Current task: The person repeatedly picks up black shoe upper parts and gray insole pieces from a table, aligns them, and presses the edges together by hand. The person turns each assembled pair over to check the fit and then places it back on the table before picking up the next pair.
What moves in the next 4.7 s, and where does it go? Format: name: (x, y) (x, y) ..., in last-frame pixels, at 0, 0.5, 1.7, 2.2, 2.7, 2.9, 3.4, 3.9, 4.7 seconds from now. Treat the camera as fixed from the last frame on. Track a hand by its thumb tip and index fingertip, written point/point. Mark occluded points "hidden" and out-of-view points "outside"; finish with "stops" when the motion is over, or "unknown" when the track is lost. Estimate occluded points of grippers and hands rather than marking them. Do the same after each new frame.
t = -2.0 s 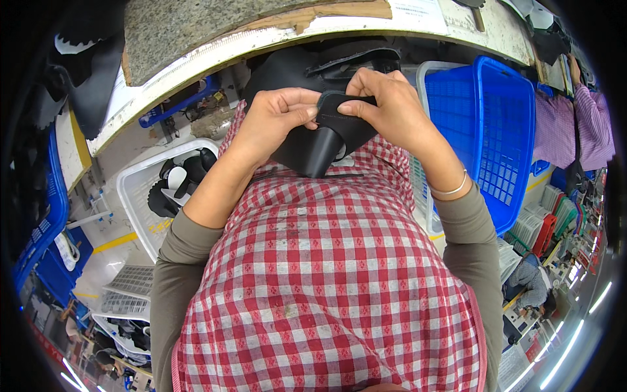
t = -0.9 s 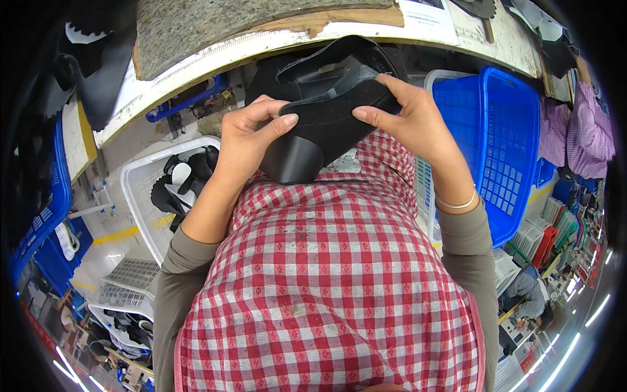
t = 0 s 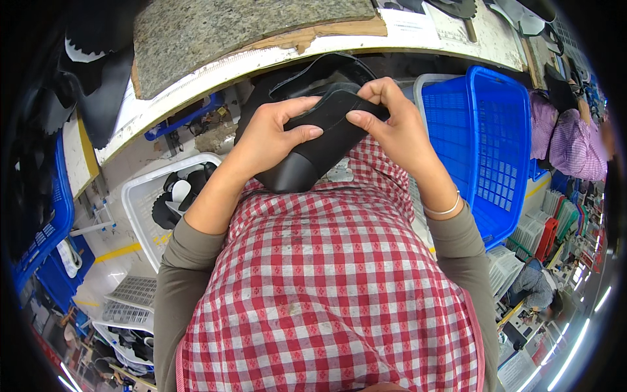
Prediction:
black leather shoe upper: (318, 125) (316, 128) (325, 126) outside (40, 135) hidden (46, 146) stops
black leather shoe upper: hidden hidden hidden outside outside outside outside (244, 38) (212, 7)
left hand: (322, 133)/(326, 105) (315, 139)/(322, 116) (312, 139)/(311, 127) (222, 50)/outside unknown
right hand: (348, 115)/(361, 95) (344, 116)/(359, 95) (358, 125)/(360, 118) (393, 53)/(403, 36) (350, 28)/(345, 28) (352, 29)/(345, 26) outside (279, 44)/(261, 31) (340, 59)/(336, 41)

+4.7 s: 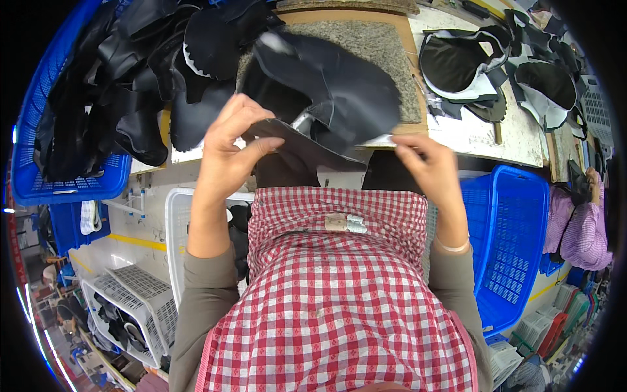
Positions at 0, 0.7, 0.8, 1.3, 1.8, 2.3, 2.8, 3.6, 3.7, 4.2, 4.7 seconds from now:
black leather shoe upper: (318, 103) (358, 99) (347, 86) (348, 86) (359, 83) (364, 86) (365, 117) (368, 109) (375, 104) (353, 46) (321, 78)
left hand: (284, 143)/(281, 125) (299, 153)/(302, 141) (289, 132)/(288, 121) (303, 129)/(303, 112) (314, 135)/(329, 127) (308, 134)/(322, 126) (310, 162)/(330, 148) (301, 159)/(318, 144) (302, 156)/(320, 143) (392, 241)/(423, 225) (342, 143)/(360, 129)
right hand: (388, 156)/(388, 141) (419, 80)/(415, 80) (424, 89)/(414, 83) (393, 125)/(373, 141) (362, 130)/(355, 91) (381, 112)/(376, 102) (369, 146)/(366, 136) (361, 167)/(371, 158) (364, 154)/(370, 148) (396, 56)/(376, 56) (369, 104)/(354, 105)

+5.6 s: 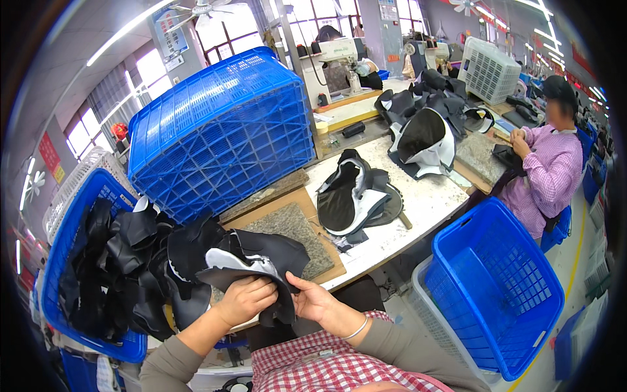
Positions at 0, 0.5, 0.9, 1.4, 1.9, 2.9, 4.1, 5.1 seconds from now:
black leather shoe upper: (257, 267) (269, 270) (273, 238) (284, 263) (283, 278) (280, 311) (318, 308) (313, 323)
left hand: (267, 302)/(275, 294) (278, 314)/(297, 305) (290, 306)/(294, 291) (278, 279)/(281, 278) (276, 283)/(286, 283) (260, 326)/(271, 326) (305, 349)/(307, 335) (311, 342)/(317, 336)
right hand: (288, 272)/(281, 277) (297, 274)/(286, 281) (293, 244)/(290, 250) (305, 262)/(303, 263) (303, 270)/(300, 272) (295, 312)/(303, 307) (331, 345)/(328, 341) (321, 340)/(328, 340)

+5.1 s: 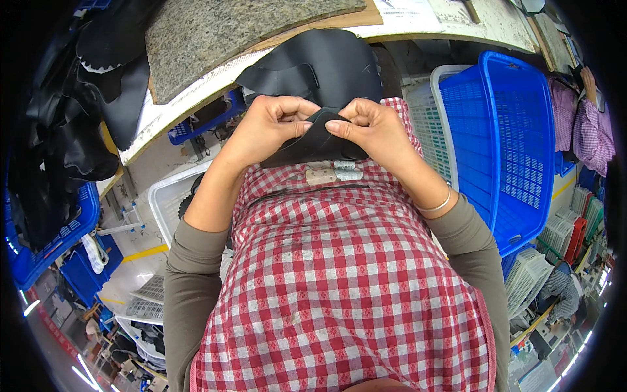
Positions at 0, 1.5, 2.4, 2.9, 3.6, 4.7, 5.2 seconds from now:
black leather shoe upper: (315, 93) (284, 126) (325, 119) (326, 114) (328, 118) stops
left hand: (310, 127)/(319, 116) (272, 131)/(275, 123) (277, 134)/(299, 126) (304, 137)/(293, 117) (305, 132)/(293, 104) (319, 130)/(307, 116) (318, 127)/(309, 114)
right hand: (328, 125)/(337, 126) (294, 137)/(298, 127) (325, 151)/(326, 133) (331, 138)/(337, 112) (317, 135)/(329, 122) (331, 126)/(337, 116) (323, 117)/(332, 118)

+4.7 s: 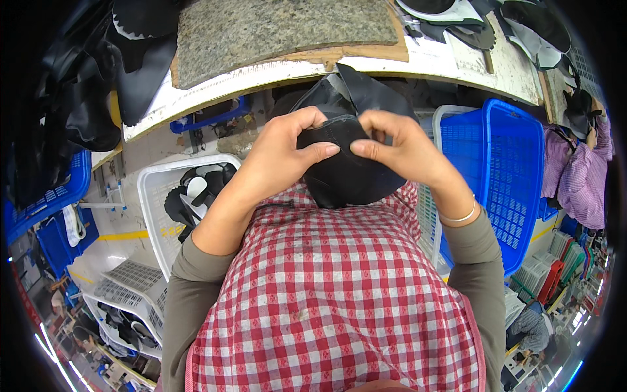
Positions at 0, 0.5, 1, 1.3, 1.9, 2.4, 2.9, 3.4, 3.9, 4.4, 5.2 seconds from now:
black leather shoe upper: (348, 139) (348, 140) (353, 144) (359, 142) (220, 135) (324, 160) (339, 137) (342, 128) (321, 119) (306, 133) (330, 114)
left hand: (336, 150)/(327, 134) (336, 147)/(329, 133) (345, 152)/(327, 131) (344, 161)/(329, 143) (109, 43)/(122, 70) (214, 80)/(246, 55) (306, 130)/(303, 113) (309, 122)/(317, 98) (316, 135)/(322, 126) (291, 188)/(304, 171) (250, 72)/(258, 40)
right hand: (348, 148)/(354, 139) (342, 138)/(347, 140) (348, 118)/(344, 128) (352, 139)/(361, 142) (399, 95)/(400, 80) (384, 159)/(381, 130) (378, 139)/(378, 116) (383, 150)/(384, 127) (395, 166)/(389, 149) (376, 184)/(367, 152) (342, 142)/(347, 136)

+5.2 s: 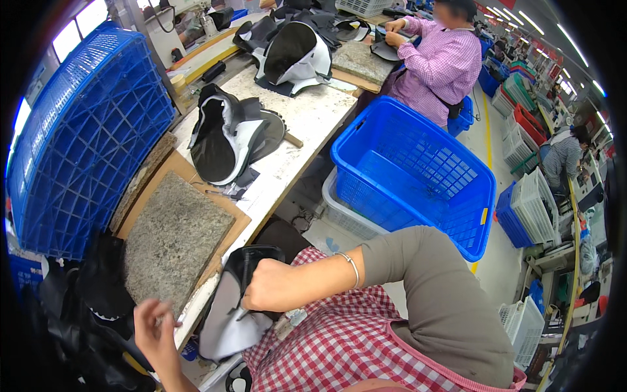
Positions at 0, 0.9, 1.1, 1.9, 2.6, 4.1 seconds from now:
black leather shoe upper: (240, 299) (256, 306) (252, 304) (254, 306) (252, 311) (262, 308)
left hand: (182, 317)/(172, 300) (241, 294)/(246, 296) (242, 284)/(244, 281) (237, 281)/(234, 288) (243, 322)/(236, 311) (254, 304)/(255, 294)
right hand: (261, 306)/(261, 300) (279, 318)/(276, 313) (270, 312)/(269, 311) (271, 319)/(277, 302) (257, 306)/(253, 300) (264, 292)/(263, 283)

